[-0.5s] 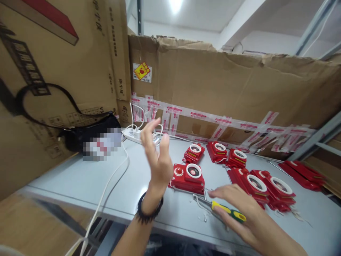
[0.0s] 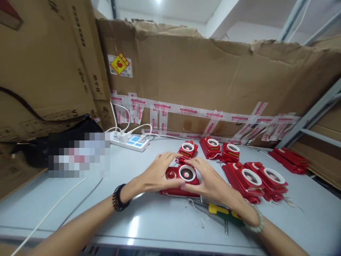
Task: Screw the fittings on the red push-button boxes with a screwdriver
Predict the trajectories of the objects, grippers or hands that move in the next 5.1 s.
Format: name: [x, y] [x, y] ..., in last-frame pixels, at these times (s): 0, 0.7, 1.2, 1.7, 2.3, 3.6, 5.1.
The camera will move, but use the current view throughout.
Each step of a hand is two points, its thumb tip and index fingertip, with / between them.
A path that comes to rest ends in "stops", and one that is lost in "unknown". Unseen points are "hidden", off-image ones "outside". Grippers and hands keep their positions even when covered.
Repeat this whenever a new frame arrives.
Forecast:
red push-button box with white ring: [181, 181] [180, 168] [180, 172] [172, 155] [166, 149] [163, 182] [167, 175]
green and yellow screwdriver: [220, 211] [220, 211] [220, 211] [217, 204] [237, 176] [183, 154] [213, 200]
left hand: [185, 183]/[186, 160] [181, 182]/[180, 159] [180, 185]/[178, 161] [174, 162]/[172, 148] [164, 157]/[164, 140] [158, 193]/[168, 172] [168, 186]/[168, 166]
right hand: [183, 186]/[182, 164] [190, 177]/[193, 151] [210, 194]/[209, 179] [225, 209]/[219, 204] [237, 183]/[234, 176] [181, 163]/[185, 155] [220, 217]/[217, 210]

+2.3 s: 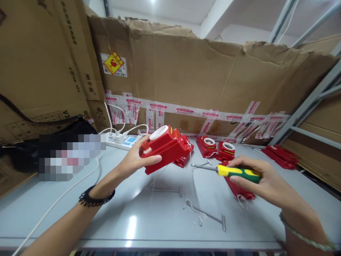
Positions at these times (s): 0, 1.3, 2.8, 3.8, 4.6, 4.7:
red push-button box with white ring: [163, 149] [161, 182] [165, 175] [175, 188] stops
green and yellow screwdriver: [232, 172] [181, 153] [210, 198] [219, 148] [203, 154] [208, 152]
left hand: [162, 157]/[161, 140] [156, 193]/[165, 171] [166, 185]/[166, 165] [174, 205]/[174, 177] [177, 207]/[183, 179] [176, 205]/[183, 177]
right hand: [232, 179]/[230, 172] [179, 162]/[182, 154] [217, 213]/[214, 207] [216, 156]/[218, 154] [204, 158]/[201, 147] [213, 157]/[209, 146]

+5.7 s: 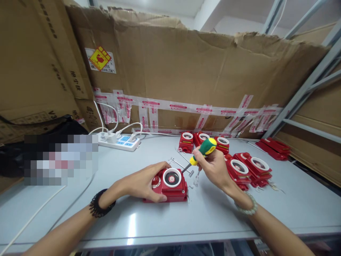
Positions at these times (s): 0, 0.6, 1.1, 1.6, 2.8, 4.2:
red push-button box with white ring: [168, 186] [155, 168] [155, 169] [162, 174] [168, 180] [168, 181]
green and yellow screwdriver: [201, 152] [184, 166] [214, 183] [198, 191] [194, 146] [185, 145]
metal T-handle wrench: [181, 166] [175, 162] [199, 194] [200, 207] stops
left hand: [165, 201]/[172, 174] [153, 175]/[156, 162] [153, 176]/[157, 162] [160, 183]/[166, 165] [171, 192]/[175, 170] [175, 187]/[176, 166]
right hand: [193, 152]/[193, 157] [188, 170]/[190, 170] [219, 193]/[225, 190] [199, 202]/[206, 194] [186, 143]/[190, 152] [180, 136]/[183, 135]

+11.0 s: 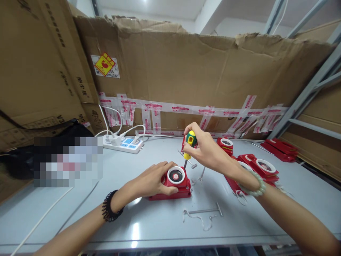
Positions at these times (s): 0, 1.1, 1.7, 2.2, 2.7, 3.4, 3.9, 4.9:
right hand: [188, 147]/[186, 137] [189, 152]/[186, 145] [187, 144]/[187, 138] [187, 143]/[185, 138] [189, 141]/[184, 127] [186, 139]/[187, 132] [182, 139]/[186, 131] [187, 142]/[184, 131]

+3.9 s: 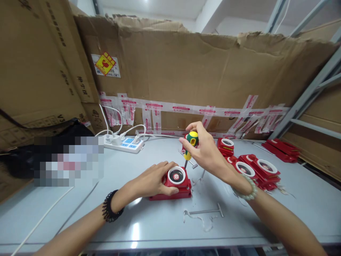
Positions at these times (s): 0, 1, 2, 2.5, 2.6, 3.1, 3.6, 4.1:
right hand: [183, 139]/[187, 131] [188, 142]/[185, 131] [190, 142]/[191, 133] [186, 145]/[193, 146] [189, 144]/[191, 144] [189, 140]/[189, 137] [192, 143]/[189, 136] [186, 140]/[188, 135]

